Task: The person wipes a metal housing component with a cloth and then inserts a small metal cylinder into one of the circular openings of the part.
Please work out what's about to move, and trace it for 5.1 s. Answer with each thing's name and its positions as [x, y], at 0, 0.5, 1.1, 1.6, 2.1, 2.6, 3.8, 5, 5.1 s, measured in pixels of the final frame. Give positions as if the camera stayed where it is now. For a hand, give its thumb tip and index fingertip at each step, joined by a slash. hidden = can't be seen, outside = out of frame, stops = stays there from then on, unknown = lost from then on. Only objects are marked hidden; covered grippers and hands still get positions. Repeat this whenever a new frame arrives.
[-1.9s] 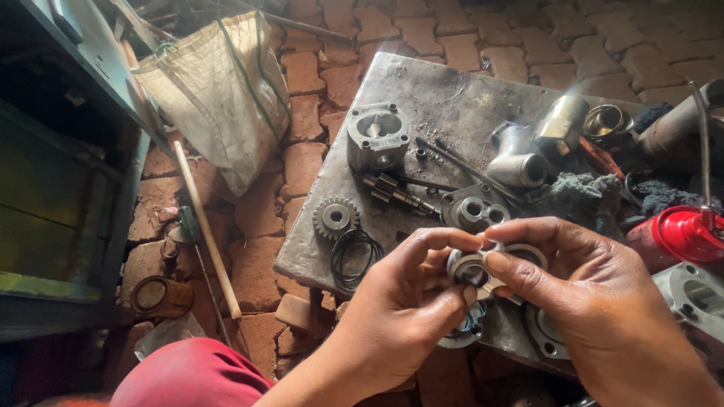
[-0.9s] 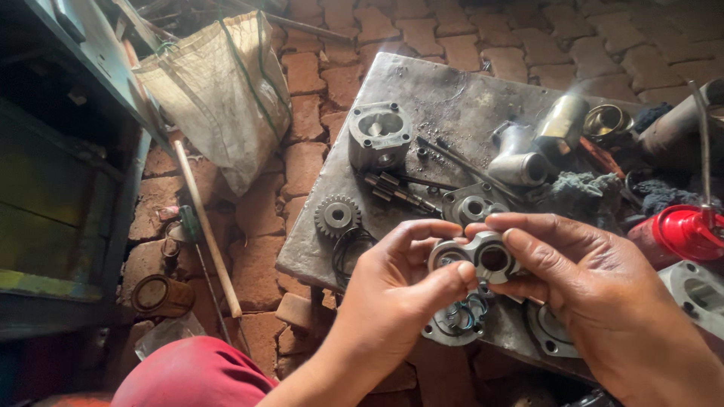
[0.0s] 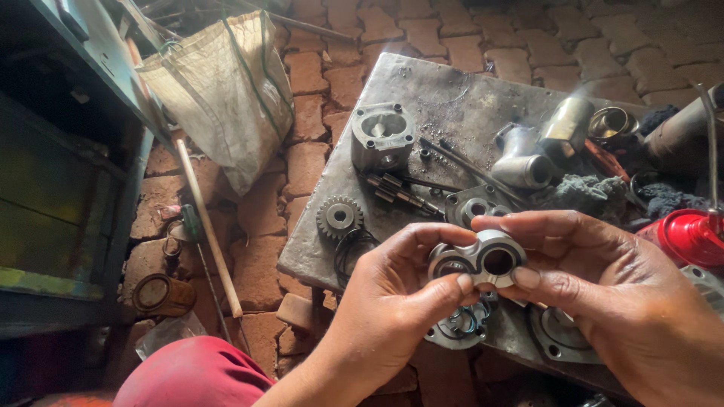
figure-eight metal bushing block: [476, 262] [470, 263] [494, 269] [491, 268] [495, 270] [496, 272] [465, 279] [498, 246] [494, 245]
left hand: [470, 281]/[476, 243] [449, 260]/[466, 242] [460, 269]/[480, 252] [469, 272]/[487, 264] [462, 267]/[480, 245] [470, 276]/[487, 261] [449, 251]/[479, 238] [462, 262]/[466, 236] [456, 260]/[462, 233]
right hand: [535, 273]/[503, 228] [530, 280]/[503, 232] [504, 298]/[492, 218] [489, 302]/[478, 228] [495, 305]/[479, 226] [498, 303]/[482, 229] [511, 297]/[491, 228] [544, 230]/[533, 210] [541, 234]/[528, 211]

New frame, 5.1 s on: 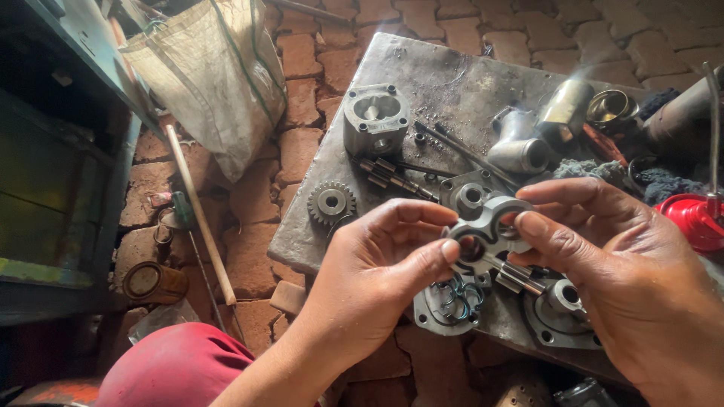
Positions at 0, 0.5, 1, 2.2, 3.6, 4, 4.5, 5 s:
figure-eight metal bushing block: [490, 235] [478, 240] [483, 229] [491, 252] [480, 270] [496, 265] [502, 285] [499, 284]
left hand: [450, 251]/[456, 223] [441, 253]/[444, 232] [456, 273]/[452, 223] [487, 305]/[469, 233] [456, 259]/[448, 247] [463, 283]/[467, 241] [450, 260]/[469, 246] [448, 255]/[474, 255]
right hand: [538, 224]/[526, 200] [527, 246]/[508, 212] [536, 231]/[514, 206] [521, 229]/[507, 222] [509, 247]/[495, 233] [527, 230]/[509, 231] [528, 236]/[503, 246] [535, 239]/[510, 244]

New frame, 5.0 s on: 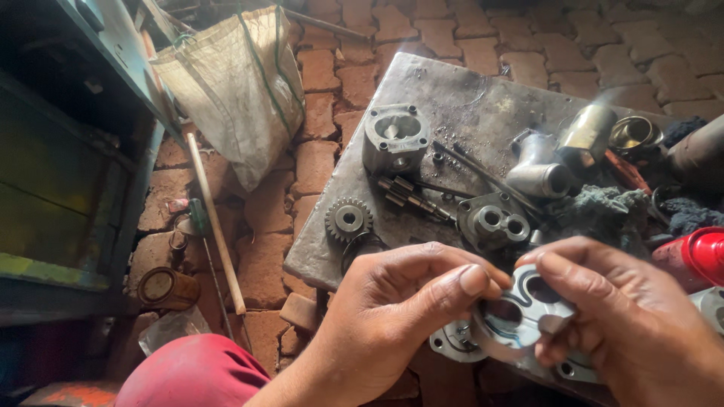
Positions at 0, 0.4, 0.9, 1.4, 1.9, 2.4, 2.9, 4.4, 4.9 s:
figure-eight metal bushing block: [520, 309] [526, 289] [527, 289] [524, 287] [518, 264] [490, 261] [418, 208] [511, 238] [494, 231]
left hand: [471, 280]/[497, 279] [477, 276]/[500, 262] [491, 288]/[513, 263] [504, 323]/[511, 264] [493, 302]/[495, 234] [471, 283]/[471, 241] [404, 209]/[400, 190] [469, 264]/[488, 237] [459, 245]/[452, 204]
right hand: [557, 262]/[529, 266] [567, 270]/[553, 247] [570, 269]/[555, 247] [556, 268]/[548, 243] [565, 256]/[546, 232] [524, 242]/[498, 237] [593, 185]/[580, 169] [520, 270]/[508, 220] [496, 270]/[522, 227]

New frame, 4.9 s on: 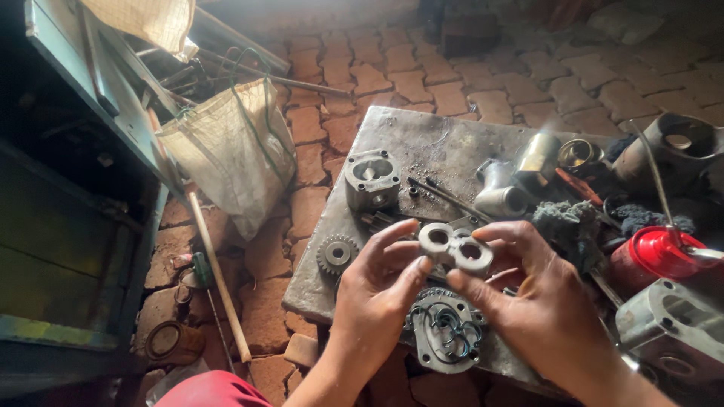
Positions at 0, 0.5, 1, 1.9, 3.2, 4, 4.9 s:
figure-eight metal bushing block: [455, 249] [372, 219] [339, 241] [344, 245] stops
figure-eight metal bushing block: [466, 241] [466, 241] [466, 241] [471, 236] [400, 278] hidden hidden
grey-green cloth rag: [563, 223] [563, 223] [563, 223] [563, 223] [526, 200] [410, 281] [405, 279]
left hand: [426, 263]/[418, 229] [353, 226]/[351, 222] [328, 234]/[316, 239] [356, 239]/[340, 224] [366, 256]/[404, 264] [388, 245]/[421, 246] [397, 265]/[427, 282]
right hand: [462, 283]/[480, 243] [463, 256]/[466, 240] [474, 255]/[482, 245] [476, 249]/[481, 228] [547, 215]/[545, 199] [426, 300]/[426, 273] [423, 313]/[417, 268]

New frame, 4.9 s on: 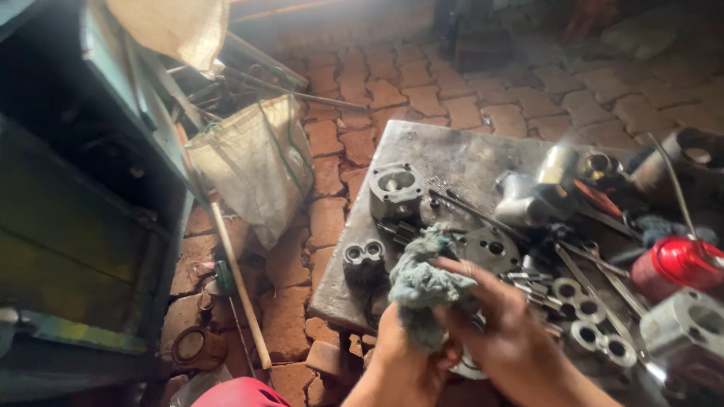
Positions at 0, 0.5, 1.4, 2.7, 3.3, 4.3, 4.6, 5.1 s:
figure-eight metal bushing block: hidden hidden [442, 296] hidden hidden [438, 263] [440, 266] [426, 266]
grey-green cloth rag: [427, 283] [453, 294] [507, 258] [462, 296] [475, 283] [613, 258] stops
black rubber seal: hidden hidden hidden hidden hidden hidden [491, 327] [504, 312]
left hand: [418, 270]/[448, 286] [404, 262]/[449, 289] [463, 299]/[440, 278] [470, 309]/[438, 273] [467, 302]/[445, 286] [435, 275]/[439, 273] [423, 267]/[436, 278] [427, 277]/[426, 272]
right hand: [444, 317]/[438, 273] [447, 291]/[438, 259] [483, 282]/[453, 226] [448, 304]/[448, 257] [469, 287]/[456, 250] [496, 327]/[505, 309] [494, 330]/[507, 314] [509, 313]/[508, 307]

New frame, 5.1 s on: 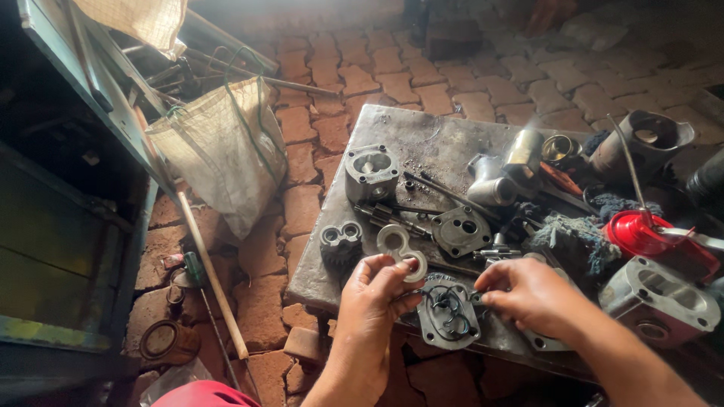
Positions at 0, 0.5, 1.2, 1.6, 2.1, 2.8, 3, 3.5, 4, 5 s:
figure-eight metal bushing block: [402, 252] [423, 276] [437, 272] [424, 270] [432, 269] stops
black rubber seal: [475, 297] [452, 262] [450, 274] [445, 265] [439, 255] [440, 255] [440, 256] [438, 262] [437, 263] [434, 268]
left hand: [402, 263]/[402, 259] [424, 282]/[423, 269] [422, 270]/[433, 270] [416, 264]/[425, 266] [411, 260]/[430, 263] [413, 262]/[434, 264] [421, 264]/[437, 265] [417, 259]/[437, 265] [408, 258]/[435, 265] [411, 257]/[431, 263]
right hand: [480, 298]/[479, 292] [476, 270]/[467, 265] [456, 270]/[456, 267] [494, 234]/[479, 220] [452, 273]/[445, 254] [452, 271]/[449, 256] [449, 269]/[451, 257] [461, 270]/[459, 264] [455, 268]/[455, 266] [463, 265]/[464, 261]

